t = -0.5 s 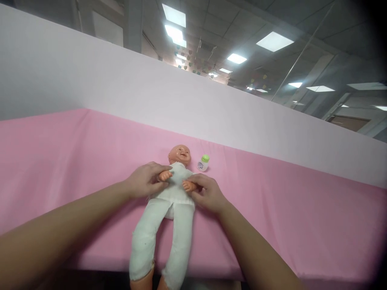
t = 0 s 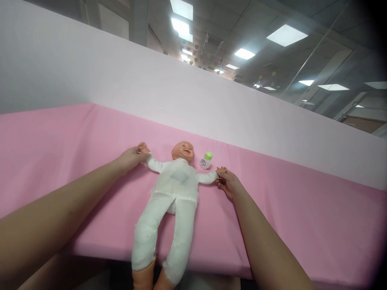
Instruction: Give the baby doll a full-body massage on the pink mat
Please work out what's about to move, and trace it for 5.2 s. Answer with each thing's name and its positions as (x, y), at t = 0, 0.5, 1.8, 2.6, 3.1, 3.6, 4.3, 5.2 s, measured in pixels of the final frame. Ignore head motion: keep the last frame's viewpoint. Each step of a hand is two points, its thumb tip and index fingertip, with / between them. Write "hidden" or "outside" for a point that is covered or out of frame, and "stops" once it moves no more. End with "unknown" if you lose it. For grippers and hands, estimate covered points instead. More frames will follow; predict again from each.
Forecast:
left hand: (152, 154)/(148, 156) (166, 179)/(172, 172) (160, 161)/(156, 161) (167, 175)/(174, 167) (153, 156)/(146, 161) (166, 176)/(171, 167) (151, 157)/(147, 162) (161, 162)/(158, 162)
right hand: (218, 171)/(218, 168) (197, 184)/(188, 175) (213, 166)/(216, 159) (196, 184)/(189, 175) (218, 169)/(219, 166) (199, 182)/(198, 172) (216, 171)/(217, 168) (209, 171)/(210, 163)

